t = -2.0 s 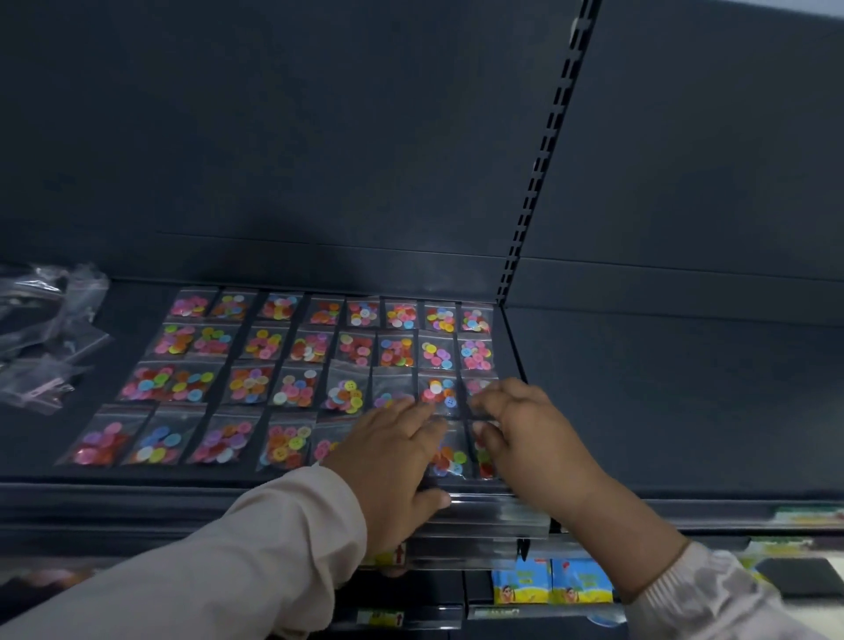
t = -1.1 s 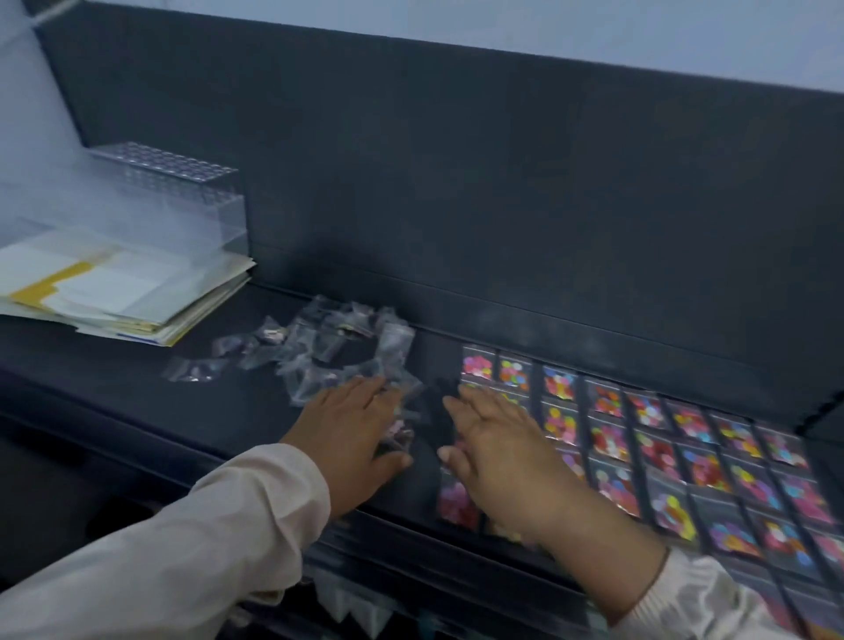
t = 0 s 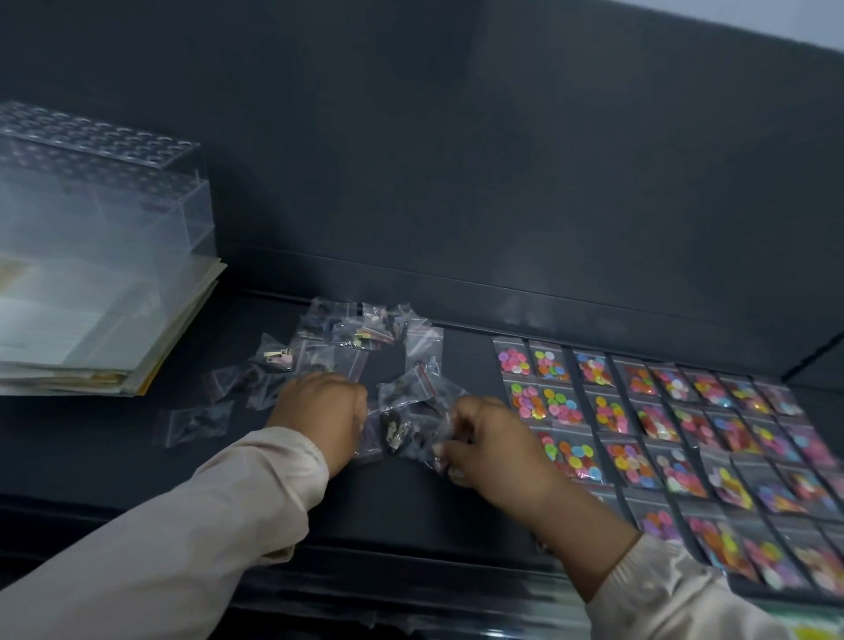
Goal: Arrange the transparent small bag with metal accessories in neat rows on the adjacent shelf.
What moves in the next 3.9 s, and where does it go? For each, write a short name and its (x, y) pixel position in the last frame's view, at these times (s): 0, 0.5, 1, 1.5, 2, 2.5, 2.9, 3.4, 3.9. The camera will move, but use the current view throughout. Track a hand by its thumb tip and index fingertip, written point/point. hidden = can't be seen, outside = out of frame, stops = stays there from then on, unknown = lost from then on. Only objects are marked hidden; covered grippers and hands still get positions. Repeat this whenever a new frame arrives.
small clear bag of metal accessories: (433, 442) (502, 442) outside outside outside outside outside outside outside
small clear bag of metal accessories: (367, 435) (380, 428) outside outside outside outside outside outside outside
small clear bag of metal accessories: hidden hidden (743, 529) outside outside outside outside outside outside
left hand: (349, 410)/(362, 418) (357, 391)/(359, 394) (733, 551)/(742, 535) outside outside outside outside outside outside
right hand: (438, 443)/(455, 441) (491, 445)/(499, 431) outside outside outside outside outside outside outside

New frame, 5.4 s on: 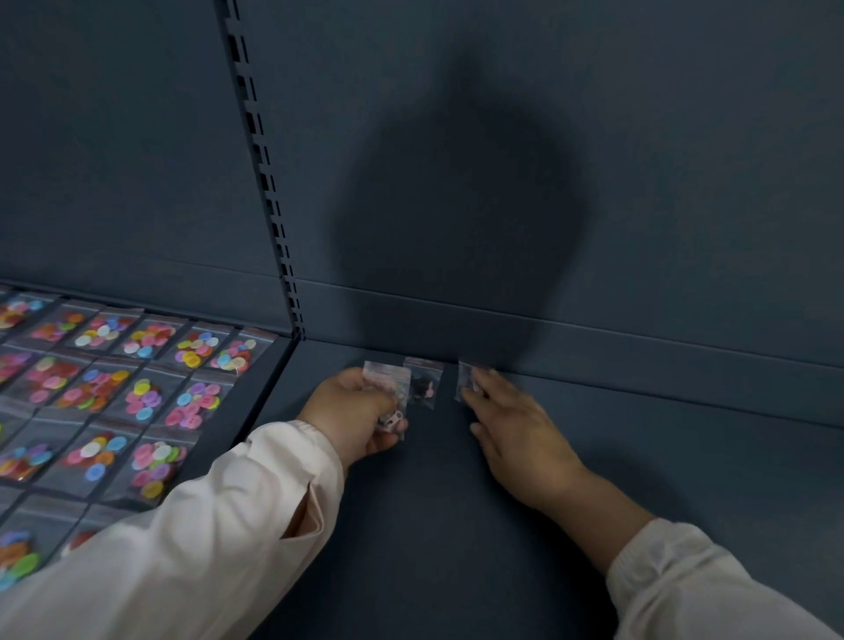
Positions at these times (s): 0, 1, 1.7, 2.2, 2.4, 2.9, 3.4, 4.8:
small clear bag of metal accessories: (471, 383) (466, 391) (527, 399) stops
small clear bag of metal accessories: (422, 383) (422, 383) (476, 393) (471, 390) (470, 389) (460, 389) stops
small clear bag of metal accessories: (386, 396) (410, 398) (421, 375) stops
left hand: (391, 405)/(398, 389) (412, 399)/(421, 389) (476, 429)/(484, 389) (503, 467)/(490, 394) (505, 467)/(492, 394) (427, 448)/(416, 365) outside outside
right hand: (471, 418)/(460, 376) (463, 397)/(468, 361) (546, 385)/(540, 392) (511, 447)/(515, 393) (505, 448)/(509, 392) (443, 441)/(444, 381) outside outside

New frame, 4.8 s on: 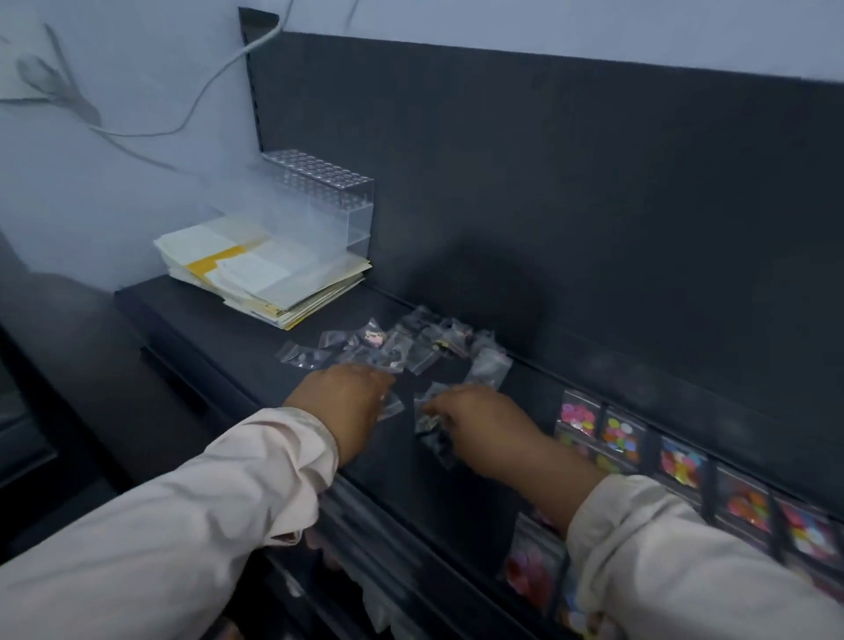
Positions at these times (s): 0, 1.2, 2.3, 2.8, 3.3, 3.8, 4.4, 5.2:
small clear bag of metal accessories: (433, 420) (425, 418) hidden hidden hidden outside outside hidden
small clear bag of metal accessories: (388, 400) (422, 398) hidden hidden hidden hidden hidden outside
left hand: (371, 400)/(398, 373) (455, 404)/(461, 413) unknown
right hand: (457, 430)/(420, 408) (457, 439)/(443, 437) unknown

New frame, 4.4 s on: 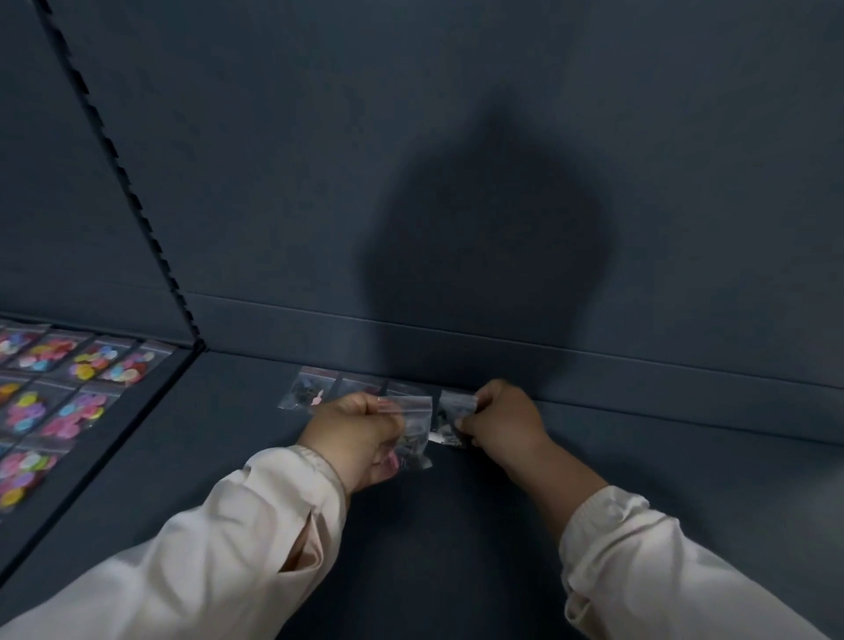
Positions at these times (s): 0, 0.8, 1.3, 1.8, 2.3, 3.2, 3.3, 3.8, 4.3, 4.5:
small clear bag of metal accessories: (406, 431) (507, 430) (505, 421) stops
left hand: (400, 423)/(403, 411) (458, 440)/(463, 406) (498, 497)/(480, 422) (496, 493)/(483, 416) (342, 522)/(332, 474) unknown
right hand: (455, 422)/(468, 409) (529, 428)/(534, 402) (498, 489)/(490, 417) (496, 484)/(487, 414) (371, 499)/(369, 433) unknown

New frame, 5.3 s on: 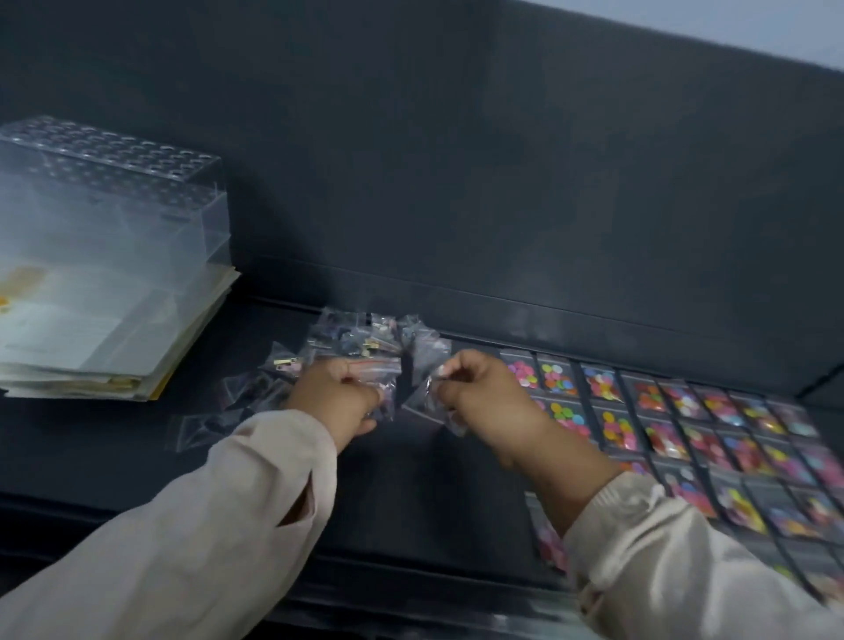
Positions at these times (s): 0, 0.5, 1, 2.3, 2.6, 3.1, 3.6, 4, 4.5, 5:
small clear bag of metal accessories: (434, 401) (790, 569) outside outside outside outside outside stops
small clear bag of metal accessories: (377, 385) (737, 549) outside outside outside outside outside outside outside outside
left hand: (384, 392)/(384, 376) (744, 525)/(747, 528) outside outside outside outside outside outside outside outside
right hand: (434, 387)/(439, 383) (804, 569)/(796, 549) outside outside outside outside outside outside outside outside

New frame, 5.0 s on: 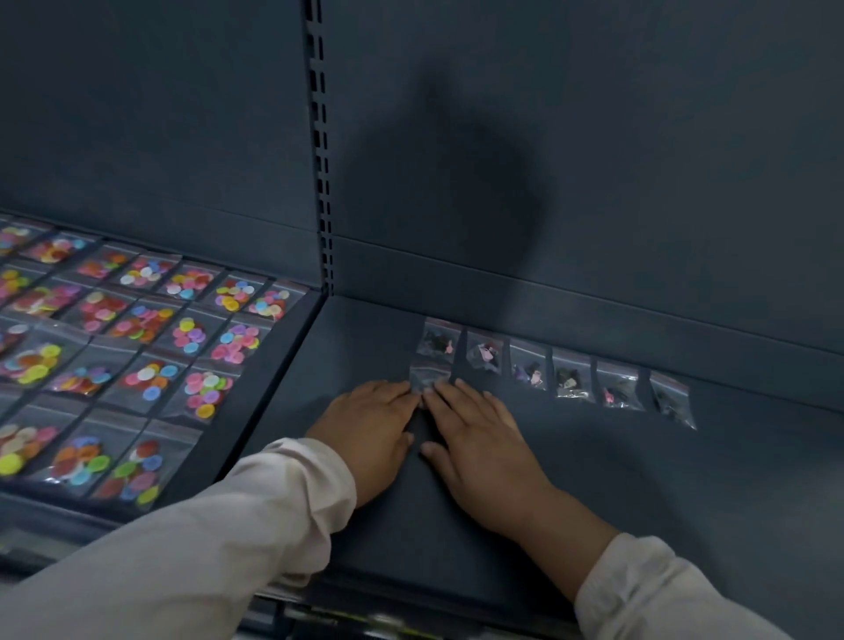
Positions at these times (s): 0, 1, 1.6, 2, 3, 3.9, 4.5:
left hand: (416, 424)/(425, 375) (211, 451)/(174, 374) outside outside outside outside outside
right hand: (425, 441)/(425, 384) (228, 433)/(222, 359) outside outside outside outside outside

